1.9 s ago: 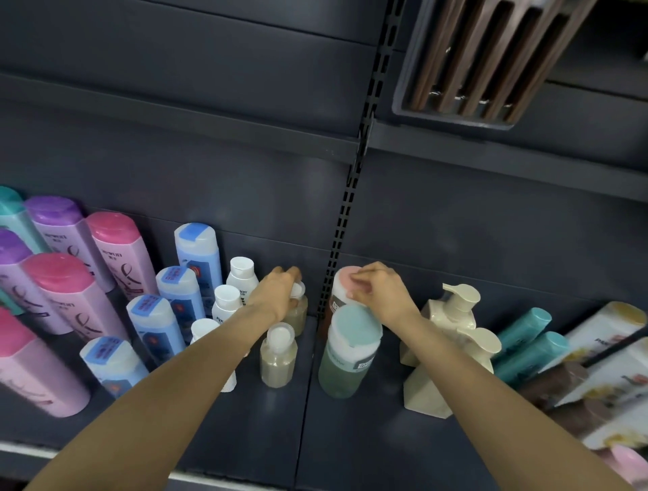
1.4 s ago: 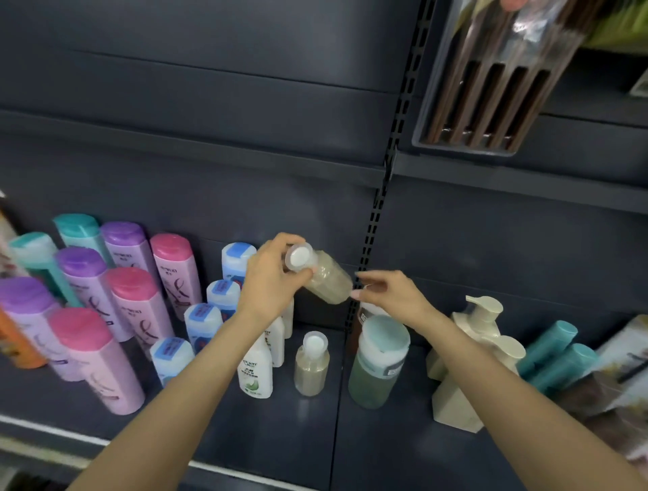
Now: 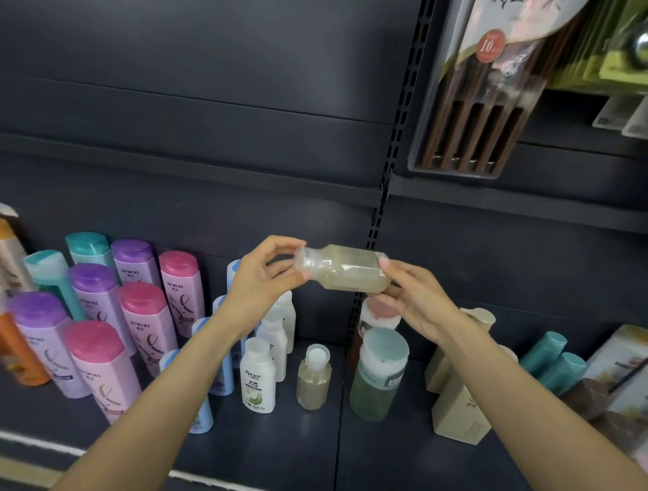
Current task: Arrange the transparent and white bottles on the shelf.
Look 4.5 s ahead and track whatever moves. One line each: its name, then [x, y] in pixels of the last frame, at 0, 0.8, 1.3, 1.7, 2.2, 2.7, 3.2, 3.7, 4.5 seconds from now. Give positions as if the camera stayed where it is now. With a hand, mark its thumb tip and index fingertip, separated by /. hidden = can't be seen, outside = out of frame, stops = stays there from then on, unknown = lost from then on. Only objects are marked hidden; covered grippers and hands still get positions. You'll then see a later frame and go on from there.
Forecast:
small clear bottle: [344, 269] [332, 273] [332, 280] [323, 317] [321, 337] stops
small clear bottle: [314, 379] [314, 379] [314, 379] [314, 379] [314, 379] [314, 379] [314, 380] [327, 356] [324, 372]
left hand: [307, 272]/[305, 246] [287, 248]/[293, 263] [309, 254]/[301, 253] [329, 298]/[323, 282] [327, 319]/[324, 307] [330, 324]/[323, 317] [320, 367]/[319, 348] [281, 337]/[280, 331] [261, 395]/[279, 394]
right hand: [381, 262]/[367, 260] [363, 270]/[356, 274] [358, 280]/[357, 290] [369, 312]/[368, 294] [369, 314]/[369, 295] [364, 328]/[363, 308] [373, 356]/[372, 330] [369, 377]/[361, 364] [369, 371]/[363, 344]

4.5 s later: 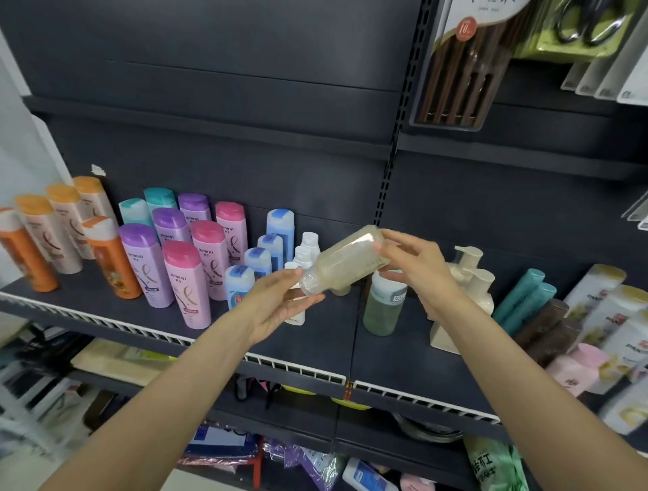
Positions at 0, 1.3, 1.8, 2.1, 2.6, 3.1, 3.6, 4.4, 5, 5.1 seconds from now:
small clear bottle: [344, 262] [336, 247] [338, 290] [339, 302] [338, 302] stops
white bottle with green leaf label: [295, 302] [295, 302] [295, 302] [295, 302] [295, 302] [295, 302] [295, 302] [286, 254] [274, 225] [267, 225]
left hand: [304, 271]/[314, 275] [308, 240]/[308, 217] [341, 275]/[344, 262] [344, 291]/[346, 277] [343, 285]/[345, 273] [331, 284]/[329, 276] [251, 266]/[257, 245] [258, 246]/[263, 235] [233, 220]/[242, 219] [226, 222]/[231, 213]
right hand: [373, 244]/[370, 232] [363, 269]/[368, 244] [378, 275]/[382, 256] [388, 280]/[383, 268] [393, 277]/[385, 272] [374, 277]/[371, 267] [296, 275]/[302, 256] [304, 215]/[305, 222] [312, 210]/[305, 224] [307, 211]/[301, 224]

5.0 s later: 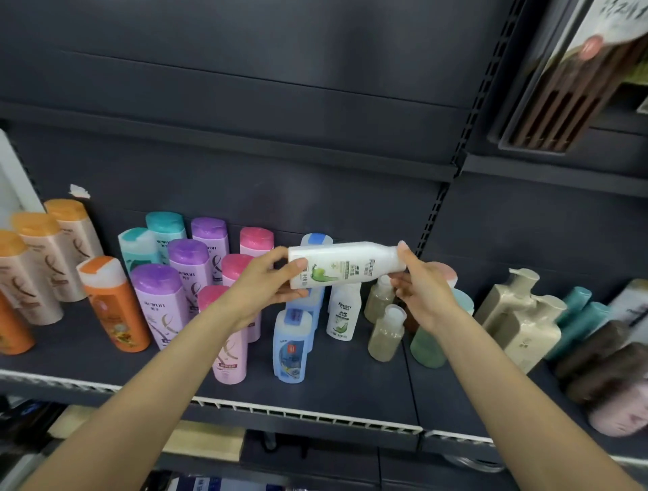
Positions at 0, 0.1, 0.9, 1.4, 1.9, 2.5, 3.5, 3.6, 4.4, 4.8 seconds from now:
white bottle with green leaf label: [346, 264] [340, 265] [339, 258] [344, 264] [354, 256] [353, 292] [342, 334] stops
white bottle with green leaf label: [343, 310] [343, 310] [343, 310] [343, 310] [343, 310] [343, 310] [343, 310] [343, 310] [349, 293] [372, 244]
left hand: [305, 263]/[309, 260] [300, 267]/[302, 255] [292, 283]/[289, 236] [291, 258]/[300, 251] [309, 257]/[316, 270] [305, 292]/[304, 273] [309, 303]/[310, 282] [308, 295]/[308, 276] [309, 283]/[308, 265] [326, 238]/[330, 236]
right hand: [396, 246]/[387, 262] [391, 248]/[382, 263] [394, 271]/[393, 240] [390, 269]/[387, 248] [401, 238]/[397, 245] [363, 266]/[367, 258] [340, 314]/[341, 299] [347, 298]/[350, 289] [349, 276]/[350, 270] [383, 215]/[380, 208]

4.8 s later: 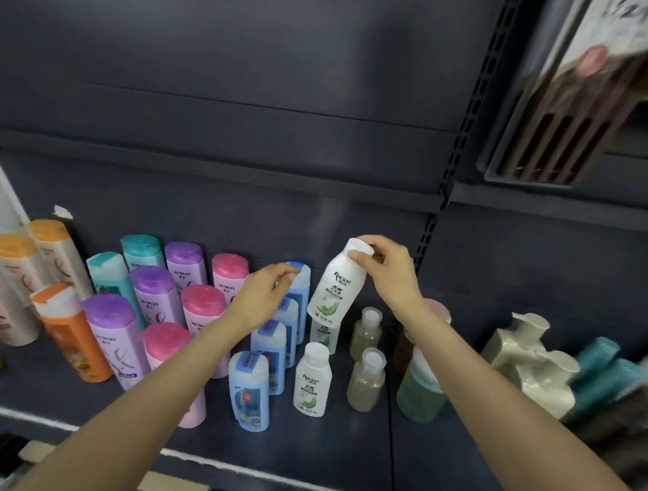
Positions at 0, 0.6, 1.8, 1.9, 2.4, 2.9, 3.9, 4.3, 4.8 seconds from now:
white bottle with green leaf label: [339, 283] [336, 262] [341, 276] [343, 276] [354, 290] [346, 295] [321, 337] stops
white bottle with green leaf label: [325, 332] [325, 332] [325, 332] [325, 332] [325, 332] [325, 332] [325, 332] [325, 332] [327, 294]
left hand: [291, 274]/[298, 271] [281, 257]/[292, 273] [282, 289]/[275, 253] [282, 289]/[279, 255] [291, 293]/[305, 302] [306, 304]/[297, 293] [290, 309]/[289, 297] [287, 307]/[287, 290] [289, 300]/[288, 290]
right hand: [351, 252]/[349, 244] [387, 240]/[379, 226] [397, 286]/[400, 260] [398, 286]/[400, 261] [385, 280]/[395, 272] [348, 276]/[368, 275] [313, 321]/[331, 313] [329, 299]/[335, 287] [332, 281]/[329, 274]

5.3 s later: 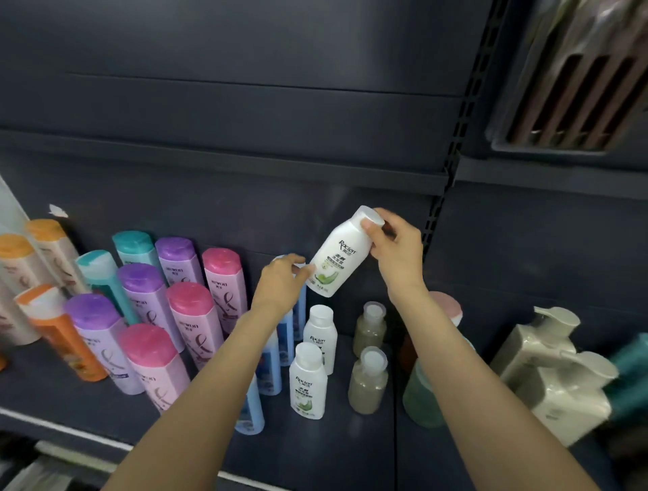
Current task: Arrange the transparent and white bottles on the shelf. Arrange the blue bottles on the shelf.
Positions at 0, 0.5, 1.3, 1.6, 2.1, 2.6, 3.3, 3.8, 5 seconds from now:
white bottle with green leaf label: [342, 252] [347, 255] [336, 259] [340, 251] [345, 251] [339, 250] [343, 258] [324, 293] [323, 297]
left hand: [310, 264]/[305, 261] [305, 250]/[308, 254] [286, 247]/[289, 234] [286, 242]/[288, 222] [306, 228]/[296, 234] [301, 240]/[302, 252] [293, 271]/[292, 252] [286, 271]/[291, 256] [291, 281]/[296, 254]
right hand: [365, 222]/[362, 211] [385, 236]/[382, 227] [376, 282]/[384, 250] [381, 275]/[396, 247] [397, 249]/[385, 258] [377, 247]/[379, 248] [355, 240]/[362, 228] [322, 282]/[324, 271] [325, 285]/[330, 269]

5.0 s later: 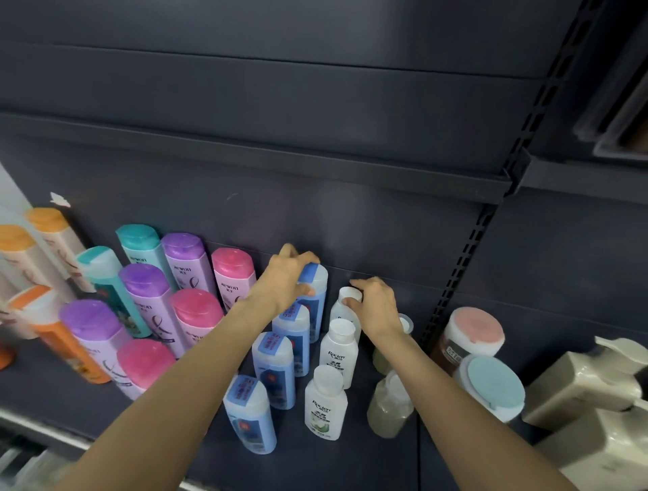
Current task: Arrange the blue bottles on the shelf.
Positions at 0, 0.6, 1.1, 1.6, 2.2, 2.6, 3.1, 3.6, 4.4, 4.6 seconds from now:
large blue bottle: [312, 296] [277, 245] [309, 240] [317, 223] [318, 197] [307, 215] [317, 233] [301, 235] [307, 289] [308, 294]
left hand: [309, 290]/[316, 259] [242, 235]/[225, 194] [244, 212]/[223, 179] [247, 187]/[242, 179] [279, 160]/[284, 184] [282, 166]/[279, 189] [297, 198]/[283, 194] [307, 225]/[292, 186] [303, 288]/[307, 254] [303, 290]/[311, 259]
right hand: [347, 295]/[353, 276] [324, 268]/[336, 251] [371, 263]/[351, 270] [398, 248]/[391, 249] [368, 268]/[382, 221] [347, 295]/[362, 222] [329, 314]/[347, 242] [351, 285]/[352, 261] [347, 294]/[341, 289] [348, 294]/[341, 289]

